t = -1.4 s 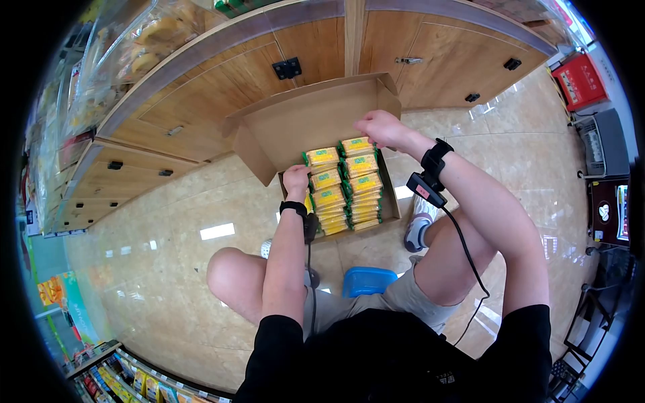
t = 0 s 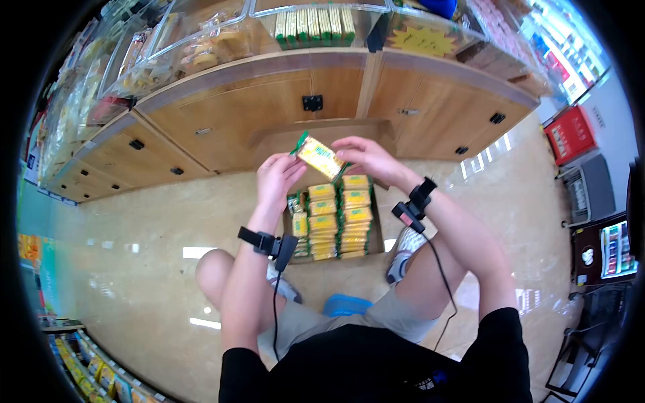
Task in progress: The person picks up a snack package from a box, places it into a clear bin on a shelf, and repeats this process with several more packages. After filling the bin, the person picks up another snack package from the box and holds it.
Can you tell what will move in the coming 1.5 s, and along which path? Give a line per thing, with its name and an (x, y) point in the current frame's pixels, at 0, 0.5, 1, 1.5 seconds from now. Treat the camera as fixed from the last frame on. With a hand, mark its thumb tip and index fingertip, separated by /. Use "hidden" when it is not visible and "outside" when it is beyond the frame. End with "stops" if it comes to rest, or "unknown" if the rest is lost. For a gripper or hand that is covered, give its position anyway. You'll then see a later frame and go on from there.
yellow and green snack package: (319, 156) (318, 146) (319, 145) (332, 116)
right hand: (341, 154)/(334, 148) (338, 147)/(331, 136) (341, 148)/(334, 137) (358, 116)/(351, 103)

